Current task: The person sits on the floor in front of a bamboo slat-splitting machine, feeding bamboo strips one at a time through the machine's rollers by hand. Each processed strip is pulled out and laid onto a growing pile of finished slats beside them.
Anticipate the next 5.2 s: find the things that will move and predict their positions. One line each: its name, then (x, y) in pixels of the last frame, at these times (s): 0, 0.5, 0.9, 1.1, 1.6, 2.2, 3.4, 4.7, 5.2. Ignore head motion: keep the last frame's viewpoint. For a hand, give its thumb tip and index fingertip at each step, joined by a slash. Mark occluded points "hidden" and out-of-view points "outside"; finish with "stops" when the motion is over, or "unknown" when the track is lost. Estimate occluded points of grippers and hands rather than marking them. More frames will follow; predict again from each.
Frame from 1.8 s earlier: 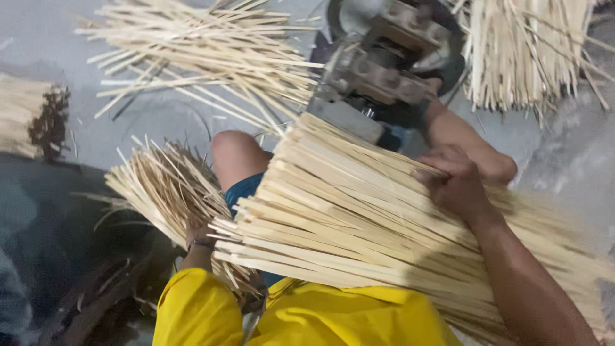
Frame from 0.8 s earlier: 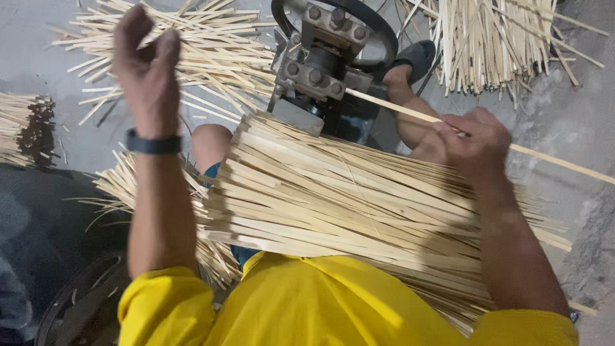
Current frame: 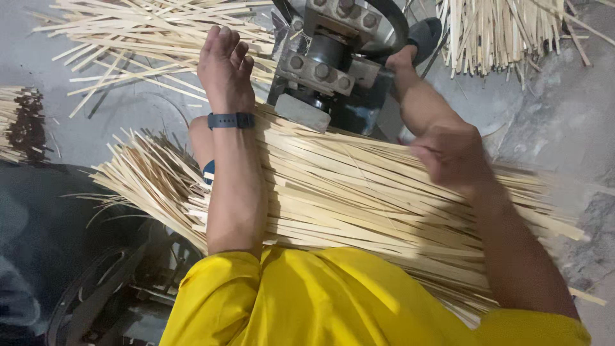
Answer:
bamboo strip: hidden (483, 135) (416, 117) (416, 117) hidden hidden hidden hidden hidden
bamboo strip: hidden hidden hidden (432, 147) (472, 140) hidden hidden hidden hidden
bamboo strip: hidden hidden hidden hidden hidden hidden hidden (456, 131) (270, 59)
left hand: (224, 37)/(216, 25) (230, 37)/(221, 31) (223, 45)/(218, 54) (211, 40)/(225, 45) (220, 32)/(231, 38) (225, 33)/(233, 38) (227, 25)/(246, 2) (221, 20)/(234, 14) (210, 27)/(251, 3)
right hand: (416, 149)/(419, 150) (455, 117)/(465, 128) (379, 147)/(382, 133) (410, 132)/(408, 136) (408, 117)/(408, 109) (415, 142)/(416, 144) (402, 141)/(404, 132) (400, 109)/(397, 107) (410, 131)/(415, 129)

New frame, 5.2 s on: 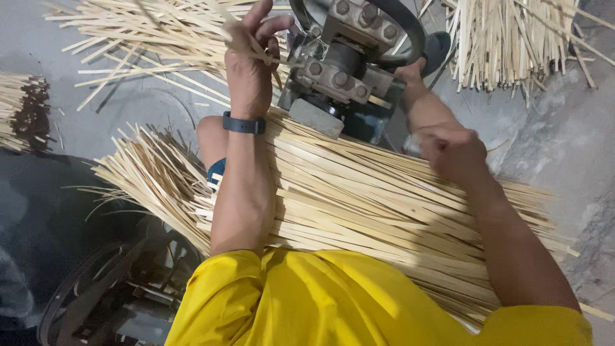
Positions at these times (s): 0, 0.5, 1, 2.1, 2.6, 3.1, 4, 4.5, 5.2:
small bunch of thin bamboo slats: (245, 50) (216, 68) (224, 57) (237, 58) (238, 58) (242, 57) hidden hidden hidden
bamboo strip: hidden (432, 154) (467, 148) hidden hidden hidden hidden hidden hidden
bamboo strip: hidden hidden hidden hidden (488, 157) (408, 117) hidden hidden hidden
bamboo strip: hidden hidden hidden hidden hidden hidden hidden (512, 149) (491, 153)
left hand: (227, 28)/(268, 7) (154, 54)/(210, 52) (217, 31)/(231, 29) (243, 19)/(255, 31) (241, 21)/(252, 35) (264, 27)/(265, 23) (358, 71)/(377, 52) outside/(208, 5) (252, 35)/(253, 50)
right hand: (417, 142)/(421, 140) (433, 153)/(432, 149) (423, 131)/(425, 125) (419, 162)/(420, 154) (463, 151)/(462, 147) (412, 121)/(411, 116) (422, 104)/(433, 64) (471, 132)/(475, 133) (430, 128)/(434, 123)

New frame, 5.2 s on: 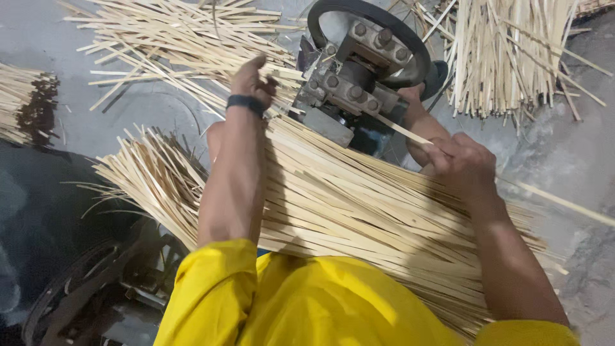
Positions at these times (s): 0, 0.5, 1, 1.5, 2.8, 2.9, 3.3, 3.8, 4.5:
handful of split bamboo slats: hidden hidden hidden hidden (261, 71) (259, 72) (232, 65) (234, 75) (247, 70)
bamboo strip: (485, 173) (428, 143) (248, 57) hidden hidden hidden hidden hidden hidden
bamboo strip: hidden hidden hidden hidden (293, 61) (285, 57) (263, 73) hidden hidden
left hand: (264, 49)/(265, 63) (191, 29)/(199, 42) (173, 1)/(191, 17) (211, 28)/(231, 24) (252, 27)/(271, 34) (250, 29)/(268, 38) (203, 33)/(226, 26) (200, 34)/(224, 21) (243, 29)/(249, 42)
right hand: (429, 147)/(433, 141) (415, 139)/(416, 128) (401, 178)/(403, 170) (407, 176)/(410, 176) (398, 168)/(399, 156) (392, 176)/(393, 167) (392, 175)/(395, 168) (416, 179)/(416, 174) (462, 154)/(464, 157)

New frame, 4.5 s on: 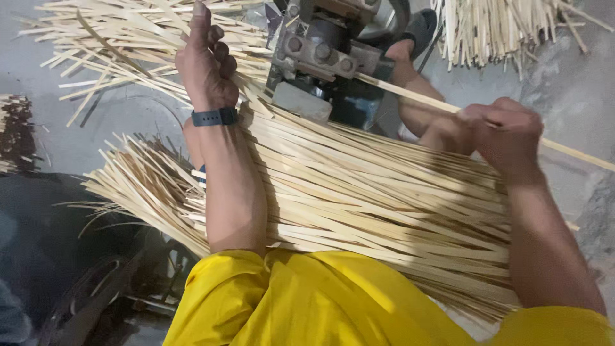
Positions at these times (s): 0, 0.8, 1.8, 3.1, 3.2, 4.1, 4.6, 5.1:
handful of split bamboo slats: (213, 56) (225, 51) (216, 50) hidden hidden (205, 58) (202, 49) (207, 54)
bamboo strip: (485, 122) (254, 30) hidden hidden hidden hidden hidden hidden
tan bamboo strip: hidden hidden (415, 141) (504, 103) (501, 105) (477, 106) (364, 80) hidden
left hand: (198, 9)/(210, 24) (218, 3)/(238, 5) (194, 4)/(218, 30) outside outside (180, 10)/(196, 12) (178, 9)/(193, 8) (191, 9)/(199, 28)
right hand: (461, 109)/(464, 112) (392, 144)/(396, 136) (386, 147)/(387, 137) (485, 96)/(489, 101) (477, 99)/(485, 102) (416, 86)/(417, 83) (398, 148)/(402, 138) (401, 150)/(405, 147)

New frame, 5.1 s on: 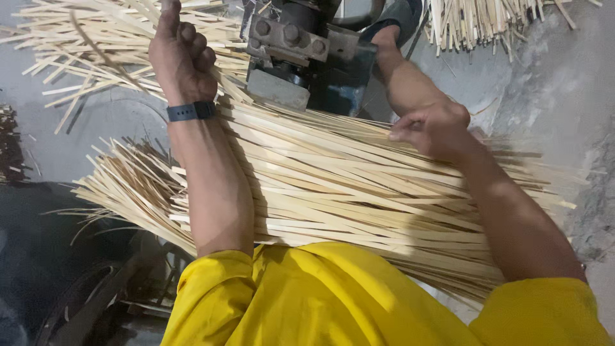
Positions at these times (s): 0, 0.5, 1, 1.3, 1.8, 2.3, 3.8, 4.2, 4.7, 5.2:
large bundle of bamboo strips: (356, 187) (356, 187) (366, 191) (373, 189) (364, 186) stops
handful of split bamboo slats: (187, 50) (189, 74) (163, 94) (142, 83) (141, 37) (183, 40) (197, 44) (198, 37) (172, 41) (178, 42)
bamboo strip: hidden hidden hidden hidden (412, 136) (470, 101) hidden hidden hidden hidden
bamboo strip: hidden hidden hidden hidden hidden hidden (453, 92) (253, 15) hidden hidden
bamboo strip: hidden hidden hidden hidden hidden hidden hidden hidden (481, 102) (468, 102)
left hand: (167, 4)/(177, 24) (187, 46)/(191, 56) (160, 59)/(163, 63) (134, 44)/(130, 37) outside/(134, 15) outside outside/(189, 3) outside (134, 13)/(154, 1) outside
right hand: (391, 138)/(396, 134) (400, 137)/(401, 135) (387, 179)/(392, 140) (387, 186)/(400, 130) (404, 146)/(404, 132) (464, 99)/(465, 99) (388, 99)/(383, 88) (377, 125)/(377, 126) (478, 102)/(477, 101) (414, 82)/(416, 78)

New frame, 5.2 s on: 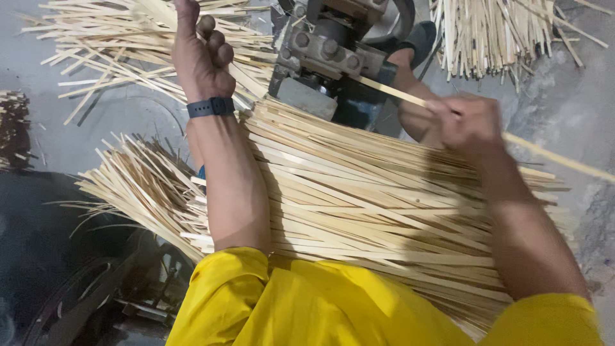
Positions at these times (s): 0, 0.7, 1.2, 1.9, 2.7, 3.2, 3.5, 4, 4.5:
bamboo strip: hidden (433, 142) (479, 126) hidden hidden hidden hidden hidden hidden
bamboo strip: hidden hidden hidden hidden (480, 124) (465, 121) (383, 77) hidden hidden
left hand: (178, 1)/(198, 6) (198, 4)/(202, 7) outside/(211, 9) outside/(210, 10) outside/(212, 5) (178, 3)/(193, 9) (185, 1)/(198, 8) outside/(210, 21) outside/(215, 11)
right hand: (428, 103)/(430, 100) (427, 137)/(427, 141) (434, 112)/(429, 102) (388, 142)/(392, 125) (474, 122)/(475, 122) (406, 117)/(406, 99) (384, 143)/(385, 138) (458, 120)/(463, 113) (437, 109)/(438, 98)

